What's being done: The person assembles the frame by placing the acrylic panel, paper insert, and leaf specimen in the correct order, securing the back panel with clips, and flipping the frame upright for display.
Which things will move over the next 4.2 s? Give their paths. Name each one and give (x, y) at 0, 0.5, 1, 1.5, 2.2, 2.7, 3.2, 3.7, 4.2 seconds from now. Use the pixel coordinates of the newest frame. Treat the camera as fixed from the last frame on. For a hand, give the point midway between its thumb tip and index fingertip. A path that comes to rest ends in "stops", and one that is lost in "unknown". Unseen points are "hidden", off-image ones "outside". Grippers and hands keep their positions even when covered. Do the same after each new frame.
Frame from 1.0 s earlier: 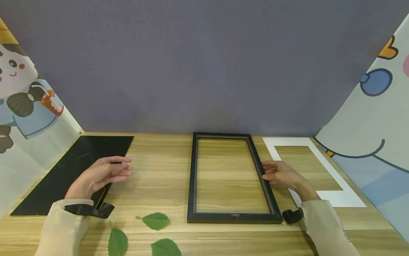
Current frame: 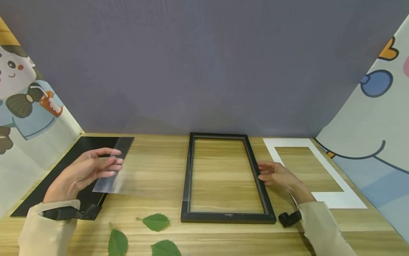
clear acrylic panel: (150, 153) (158, 153) (173, 155) (193, 159) (207, 167) (213, 168) (218, 170) stops
left hand: (116, 157) (131, 159) (146, 162) (164, 166) (180, 168) (188, 166) (192, 166) (194, 168) (194, 172)

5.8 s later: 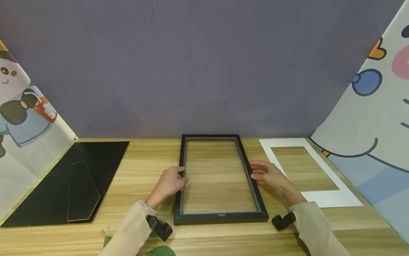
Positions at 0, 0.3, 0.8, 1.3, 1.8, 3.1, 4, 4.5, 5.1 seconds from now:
right hand: (252, 169) (252, 169) (252, 169) (252, 169) (252, 169) (263, 169) (297, 170) (314, 171) (338, 174)

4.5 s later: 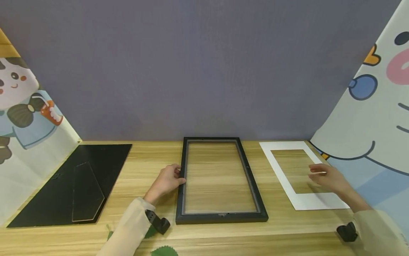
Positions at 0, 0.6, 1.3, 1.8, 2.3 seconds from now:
white paper mat insert: (304, 171) (304, 171) (303, 171) (297, 170) (287, 169)
right hand: (313, 173) (337, 176) (342, 177) (336, 177) (326, 176)

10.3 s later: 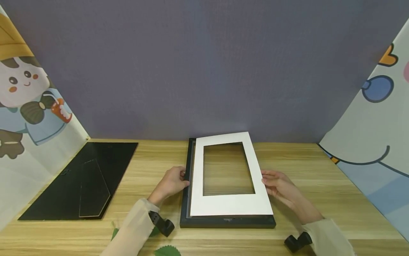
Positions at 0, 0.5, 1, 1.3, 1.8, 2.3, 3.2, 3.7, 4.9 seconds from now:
right hand: (262, 178) (257, 179) (258, 177) (257, 178) (256, 180) (255, 180) (255, 183) stops

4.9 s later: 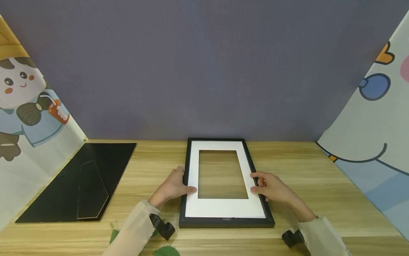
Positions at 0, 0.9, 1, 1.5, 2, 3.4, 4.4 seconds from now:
left hand: (191, 181) (192, 180) (192, 181) (192, 180) (191, 181) (180, 174) (154, 175)
right hand: (253, 183) (254, 167) (251, 167) (246, 173) (248, 172) (254, 170) (256, 170)

